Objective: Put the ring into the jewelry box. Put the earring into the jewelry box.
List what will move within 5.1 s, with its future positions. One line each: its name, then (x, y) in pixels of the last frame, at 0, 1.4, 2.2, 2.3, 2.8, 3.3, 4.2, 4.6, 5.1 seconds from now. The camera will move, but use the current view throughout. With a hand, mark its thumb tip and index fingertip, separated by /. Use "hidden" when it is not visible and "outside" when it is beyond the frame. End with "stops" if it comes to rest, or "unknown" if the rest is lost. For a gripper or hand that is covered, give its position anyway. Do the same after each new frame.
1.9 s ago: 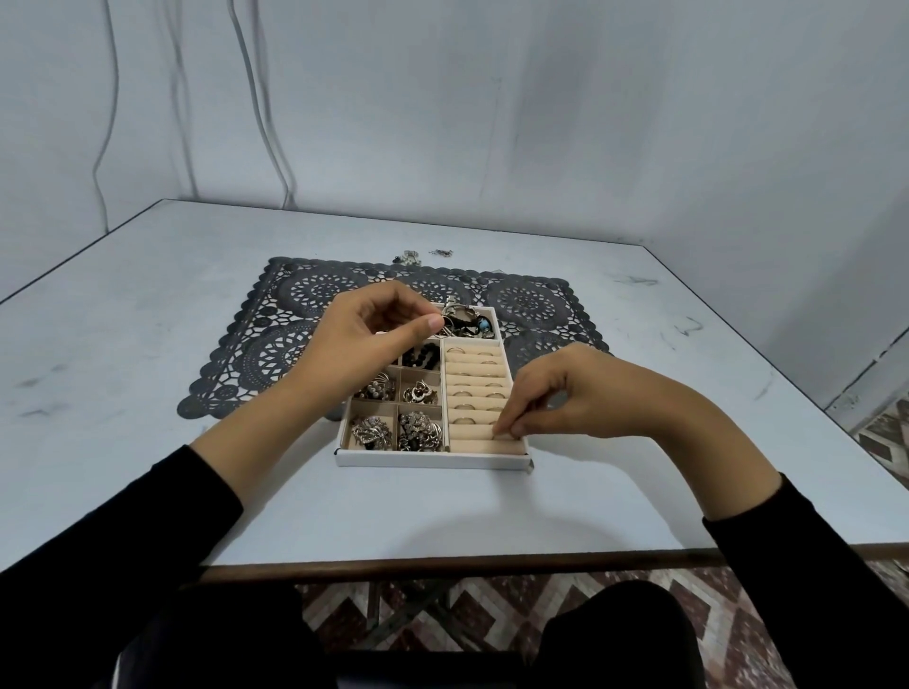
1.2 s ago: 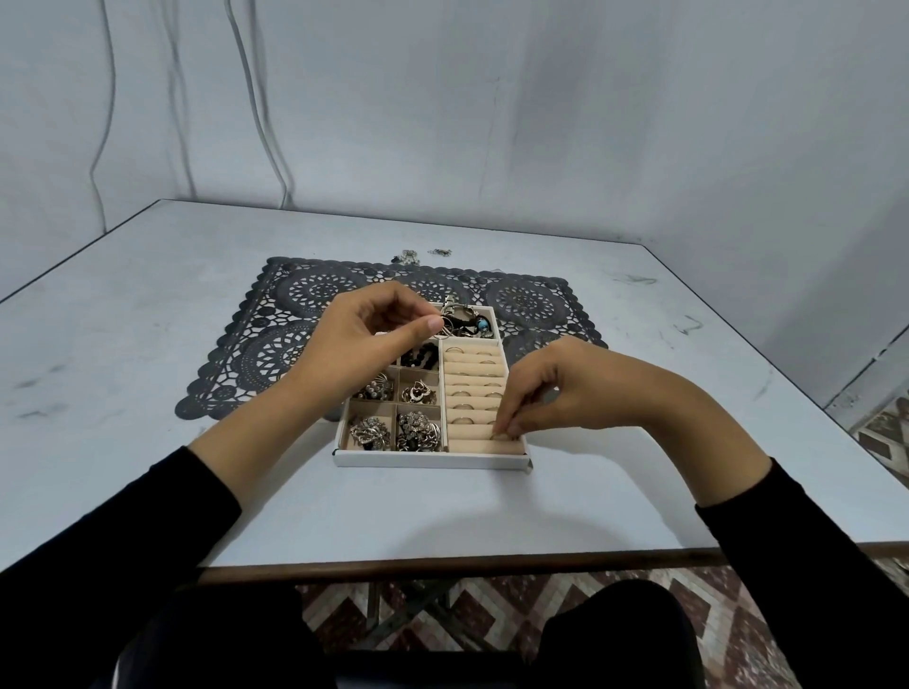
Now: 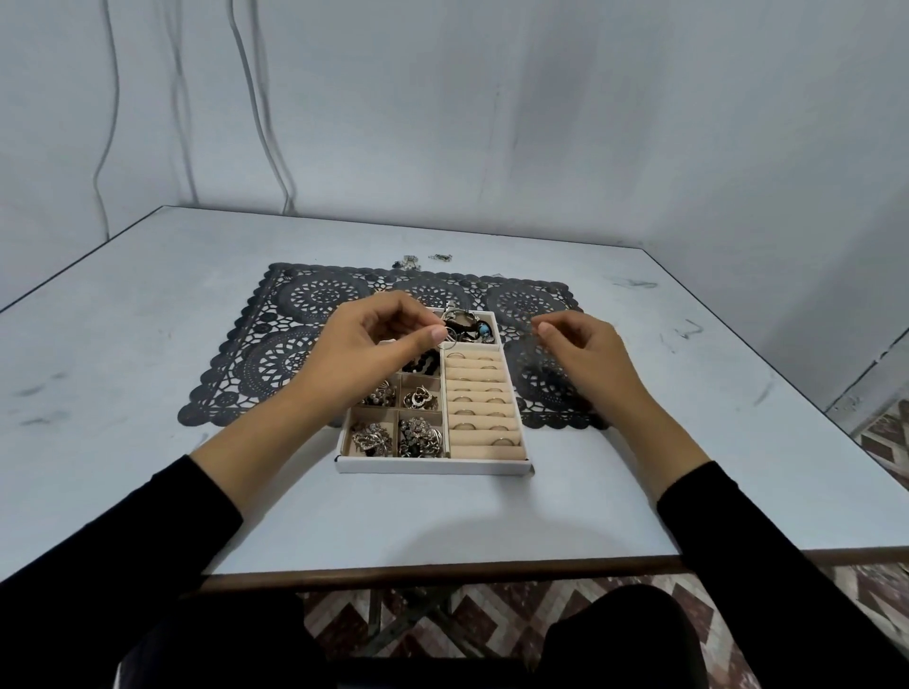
thin metal ring: (446, 327) (474, 438) stops
left hand: (440, 333)/(438, 328) (476, 434)/(476, 424) (466, 434)/(476, 425) (467, 431)/(477, 424) (468, 433)/(480, 430) (468, 434)/(481, 430) (377, 286)/(383, 274) (399, 274)/(400, 252) (410, 257)/(416, 256)
right hand: (541, 326)/(530, 322) (539, 350)/(540, 340) (539, 351)/(540, 341) (540, 351)/(540, 341) (539, 351)/(540, 341) (539, 351)/(543, 338) (508, 305)/(505, 292) (467, 272)/(464, 260) (446, 257)/(440, 254)

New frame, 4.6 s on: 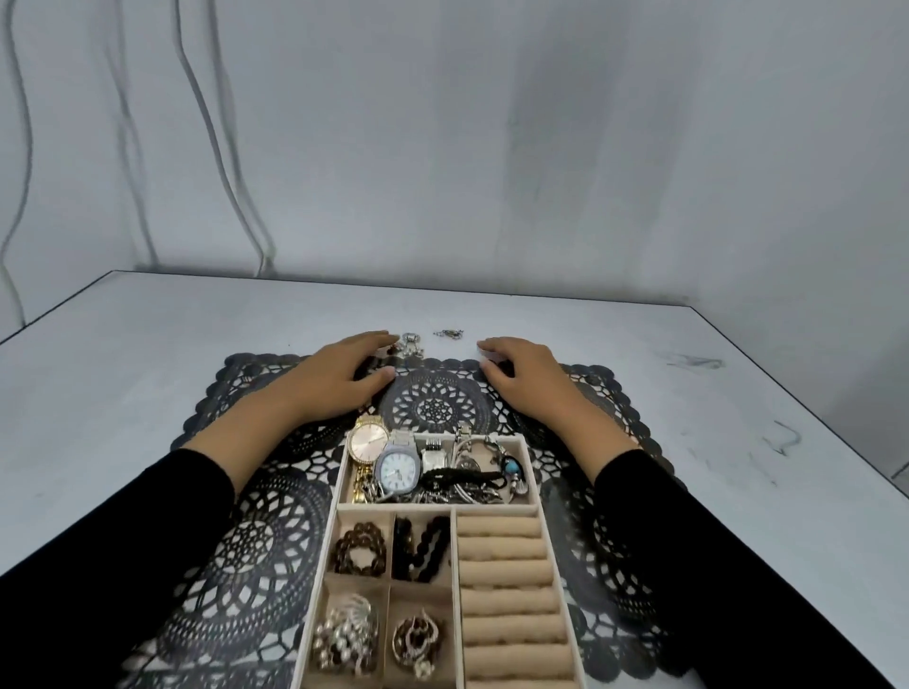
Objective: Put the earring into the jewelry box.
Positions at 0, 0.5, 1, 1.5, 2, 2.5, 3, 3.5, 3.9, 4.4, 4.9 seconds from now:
small silver earring: (409, 340) (415, 336) (408, 321) (397, 315) (363, 342) (352, 396) (346, 485) outside outside outside outside
dangling chain earring: (450, 334) (444, 332) (452, 334) (466, 319) (481, 331) (479, 378) (468, 448) (462, 505) (460, 515) (468, 505) (467, 503)
left hand: (394, 368)/(397, 333) (410, 339)/(418, 337) (402, 317)/(405, 320) (389, 311)/(395, 312) (354, 339)/(361, 332) (336, 397)/(346, 382) (329, 492)/(349, 463) (332, 673)/(349, 658) outside outside outside
right hand: (483, 361)/(479, 342) (455, 335)/(449, 330) (468, 331)/(462, 335) (478, 314)/(473, 312) (497, 324)/(492, 321) (496, 369)/(490, 363) (494, 435)/(486, 421) (487, 496)/(476, 476) (480, 506)/(469, 485) (486, 495)/(473, 474) (489, 494)/(477, 470)

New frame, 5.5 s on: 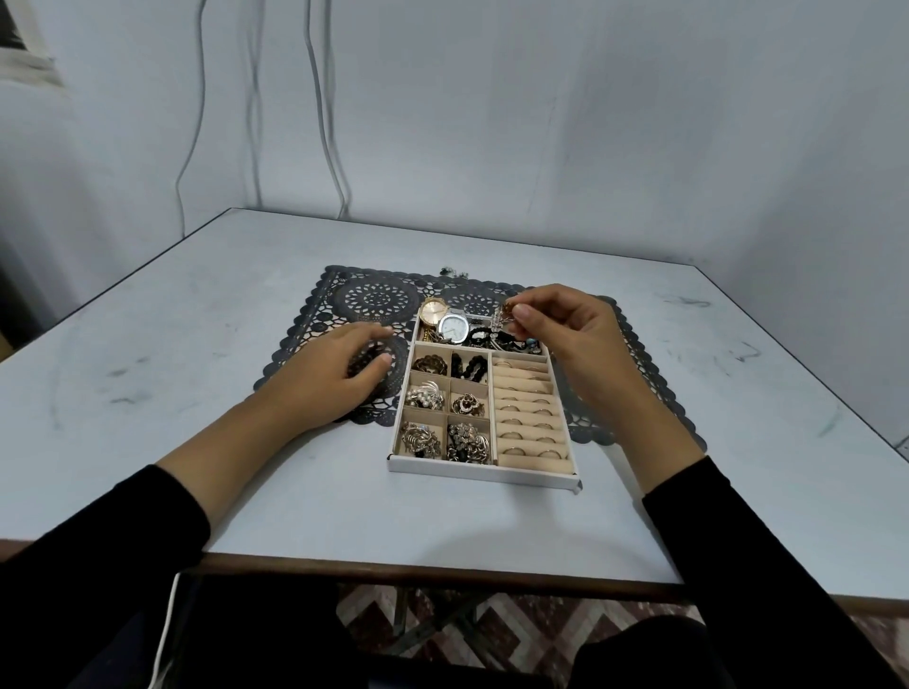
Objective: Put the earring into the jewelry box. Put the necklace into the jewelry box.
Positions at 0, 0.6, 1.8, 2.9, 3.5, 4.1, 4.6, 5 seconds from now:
dangling chain earring: (503, 317) (477, 360) (464, 402) hidden hidden hidden hidden hidden
silver necklace with dark pendant: (453, 273) (453, 273) (453, 273) (453, 273) (453, 272) (456, 268) (464, 270) (476, 267)
left hand: (387, 355)/(394, 329) (393, 366)/(391, 334) (393, 368)/(391, 335) (412, 293)/(409, 272) (428, 283)/(425, 264) stops
right hand: (518, 314)/(510, 304) (492, 352)/(482, 344) (471, 399)/(457, 391) (502, 294)/(498, 281) (470, 275)/(461, 272) (471, 273)/(467, 269) (480, 268)/(477, 267) (486, 252)/(486, 249)

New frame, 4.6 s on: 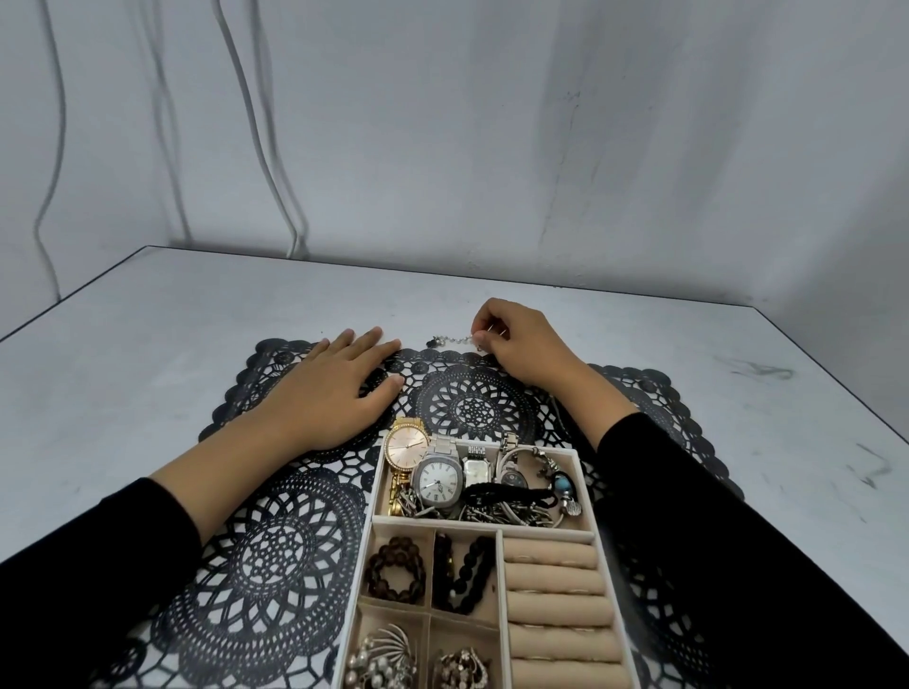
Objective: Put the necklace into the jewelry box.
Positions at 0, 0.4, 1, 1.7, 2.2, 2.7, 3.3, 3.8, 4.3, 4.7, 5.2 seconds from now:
silver necklace with dark pendant: (457, 341) (474, 342) (501, 357) (510, 442) (499, 526) (483, 558) (469, 580) (473, 566) stops
left hand: (401, 379)/(403, 335) (405, 376)/(398, 336) (375, 402)/(377, 361) (357, 478)/(361, 421) (339, 499)/(343, 444) (339, 496)/(342, 437) (338, 495)/(341, 440) (338, 497)/(341, 439) (337, 497)/(341, 439) (334, 492)/(344, 440) (359, 538)/(380, 465)
right hand: (479, 336)/(475, 336) (488, 319)/(488, 315) (503, 313)/(502, 306) (536, 390)/(532, 370) (521, 479)/(520, 458) (498, 521)/(492, 497) (484, 567)/(472, 545) (490, 560)/(473, 554) (484, 559)/(458, 530) (587, 523)/(579, 470) (608, 559)/(589, 495)

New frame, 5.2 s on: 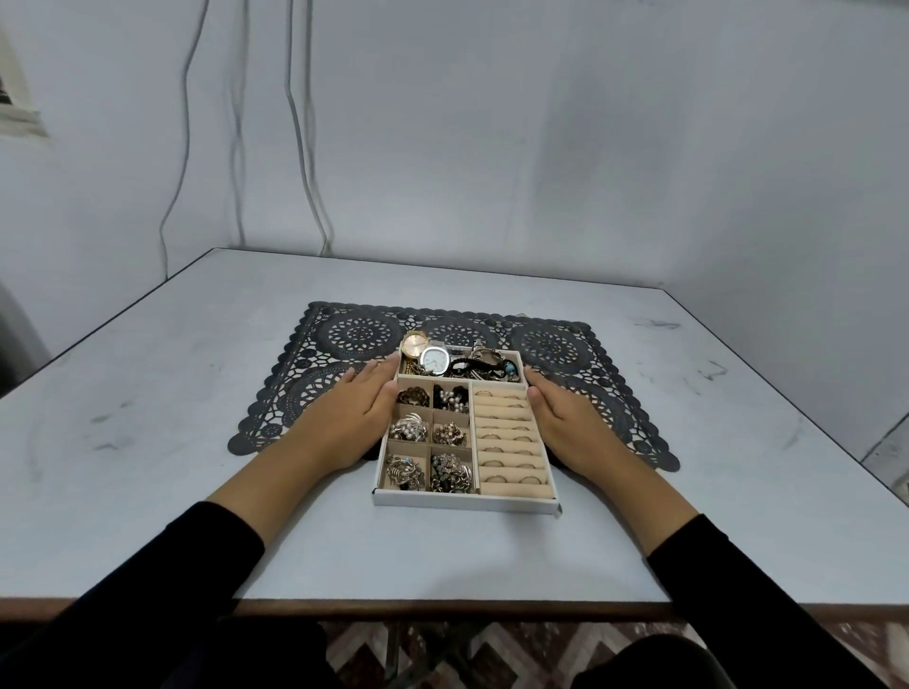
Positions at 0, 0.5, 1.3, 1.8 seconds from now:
white jewelry box: (463, 420) (463, 420) (459, 376) (458, 362)
left hand: (391, 380)/(400, 352) (397, 379)/(402, 346) (399, 339)/(402, 314) (400, 327)/(402, 303)
right hand: (528, 386)/(522, 365) (530, 386)/(525, 364) (514, 345)/(512, 328) (509, 331)/(506, 318)

